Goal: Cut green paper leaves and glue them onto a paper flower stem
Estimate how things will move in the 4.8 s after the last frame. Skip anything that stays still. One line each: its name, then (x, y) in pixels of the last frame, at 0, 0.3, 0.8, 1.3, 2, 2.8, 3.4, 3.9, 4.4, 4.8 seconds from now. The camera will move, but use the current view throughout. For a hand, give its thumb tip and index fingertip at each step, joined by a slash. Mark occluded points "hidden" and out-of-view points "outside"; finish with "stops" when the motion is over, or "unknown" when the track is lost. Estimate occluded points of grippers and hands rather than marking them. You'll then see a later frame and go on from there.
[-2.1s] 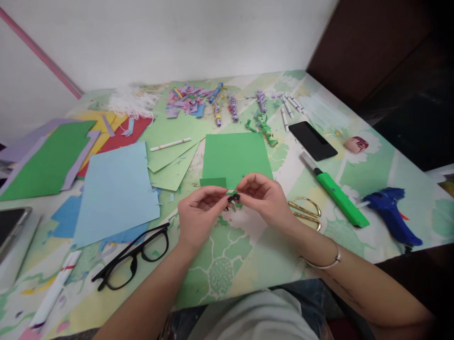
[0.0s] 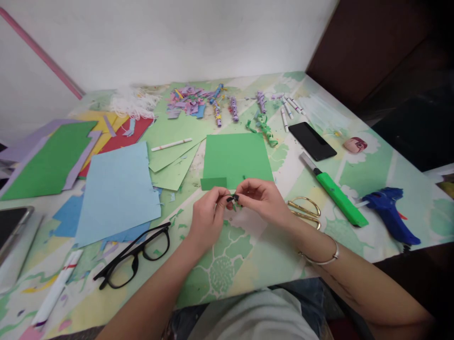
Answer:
small green paper piece: (232, 196) (230, 194) (231, 194) (232, 197) (241, 187) (235, 200) (235, 197) (235, 193) stops
left hand: (227, 196)/(231, 202) (225, 197)/(229, 203) (225, 196)/(230, 201) (227, 201)/(235, 204) (237, 204)/(240, 201) (240, 209)/(232, 203) (238, 204)/(233, 199) (232, 197)/(231, 194) (233, 194)/(230, 192) (234, 194)/(230, 189)
right hand: (235, 197)/(237, 198) (234, 198)/(234, 204) (238, 195)/(235, 200) (236, 200)/(236, 200) (252, 186)/(240, 184) (240, 202)/(234, 197) (238, 197)/(235, 197) (236, 197)/(238, 197) stops

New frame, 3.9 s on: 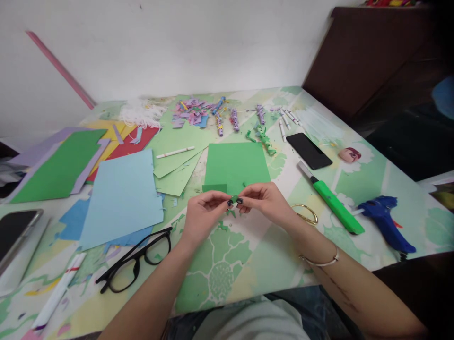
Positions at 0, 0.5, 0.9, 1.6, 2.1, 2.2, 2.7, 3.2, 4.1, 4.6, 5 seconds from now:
gold-handled scissors: (298, 212) (298, 212) (298, 212) (298, 212) (298, 212) (298, 212) (298, 212) (298, 212) (287, 216) (298, 219) (266, 194)
right hand: (236, 203)/(238, 203) (237, 202)/(238, 203) (237, 200)/(239, 202) (235, 201)/(238, 201) (235, 202)/(236, 205) (235, 202)/(236, 205) (239, 193)/(241, 200) (234, 198)/(234, 204) (298, 223)/(302, 225) (304, 229)/(303, 222) (247, 208)/(255, 200)

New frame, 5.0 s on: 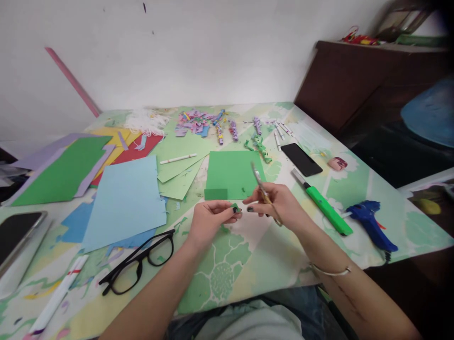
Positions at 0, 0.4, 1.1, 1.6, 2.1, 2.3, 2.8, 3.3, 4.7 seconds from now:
small green paper piece: (236, 207) (235, 205) (227, 199) (227, 201) (228, 201) (228, 202) (228, 201) (227, 202) (225, 208)
gold-handled scissors: (265, 194) (251, 195) (242, 207) (237, 208) (238, 209) (238, 209) (239, 209) (239, 208) (242, 212)
left hand: (239, 208)/(236, 206) (238, 208)/(234, 209) (227, 200)/(224, 202) (228, 199)/(225, 204) (231, 201)/(229, 204) (231, 201)/(229, 204) (230, 202)/(229, 205) (228, 204)/(229, 206) (223, 211)/(226, 212)
right hand: (248, 209)/(255, 202) (234, 206)/(243, 201) (228, 218)/(240, 214) (225, 222)/(237, 216) (225, 221)/(239, 217) (225, 220)/(238, 217) (227, 219)/(241, 217) (227, 220)/(242, 217) (234, 229)/(250, 220)

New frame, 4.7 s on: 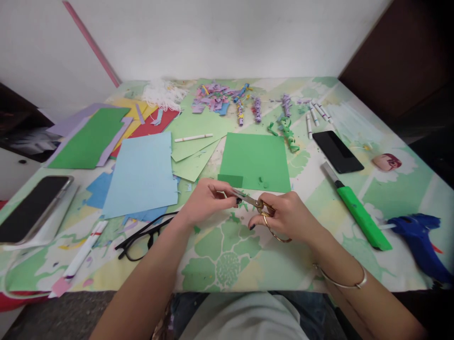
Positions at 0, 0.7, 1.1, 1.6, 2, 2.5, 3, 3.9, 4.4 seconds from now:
small green paper piece: (239, 198) (243, 193) (257, 206) (260, 215) (260, 200) (253, 197) (246, 196) stops
gold-handled scissors: (260, 207) (273, 192) (271, 196) (267, 200) (277, 194) (276, 203) (257, 211) stops
left hand: (237, 201)/(240, 202) (240, 194)/(244, 197) (246, 209)/(267, 204) (248, 214)/(270, 211) (256, 202)/(257, 199) (257, 199)/(253, 200) (250, 197)/(246, 196) stops
right hand: (247, 223)/(266, 214) (258, 196)/(259, 207) (259, 196)/(269, 213) (260, 213)/(260, 214) (263, 207)/(265, 205) (261, 206)/(273, 212) (239, 216)/(257, 215) stops

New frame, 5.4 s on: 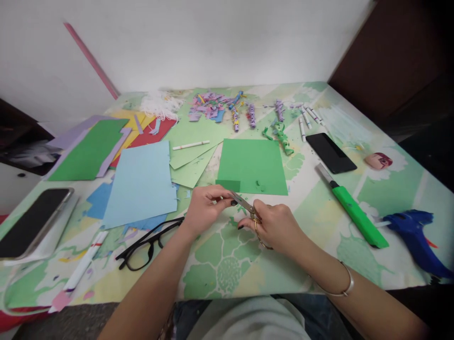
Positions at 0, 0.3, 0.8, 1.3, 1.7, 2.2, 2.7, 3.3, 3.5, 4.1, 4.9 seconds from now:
small green paper piece: (233, 200) (233, 200) (237, 205) (245, 215) (245, 220) (249, 215) (249, 214) (251, 205) (243, 198) stops
gold-handled scissors: (253, 213) (252, 213) (258, 206) (258, 204) (257, 207) (264, 205) (263, 204) (271, 205) (261, 212) (256, 212) (257, 213)
left hand: (235, 200)/(240, 201) (234, 201)/(239, 202) (240, 206)/(239, 209) (247, 218)/(244, 222) (246, 223)/(245, 225) (248, 216)/(248, 220) (250, 211)/(247, 218) (252, 205)/(250, 207) (244, 197)/(242, 198) stops
right hand: (238, 223)/(255, 215) (237, 223)/(255, 215) (244, 207)/(255, 217) (245, 211)/(247, 216) (247, 218)/(248, 218) (251, 213)/(256, 215) (250, 210)/(264, 216) (255, 203)/(256, 208) (243, 216)/(259, 219) stops

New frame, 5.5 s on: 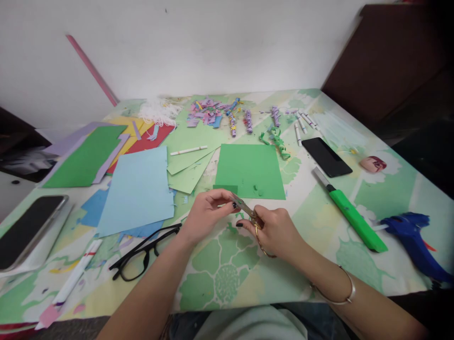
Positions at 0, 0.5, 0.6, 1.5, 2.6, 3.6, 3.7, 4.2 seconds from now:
left hand: (240, 203)/(239, 204) (232, 206)/(236, 206) (232, 206)/(236, 206) (229, 202)/(233, 206) (238, 201)/(237, 200) (241, 200)/(238, 200) (242, 201)/(240, 201) (243, 204)/(244, 203)

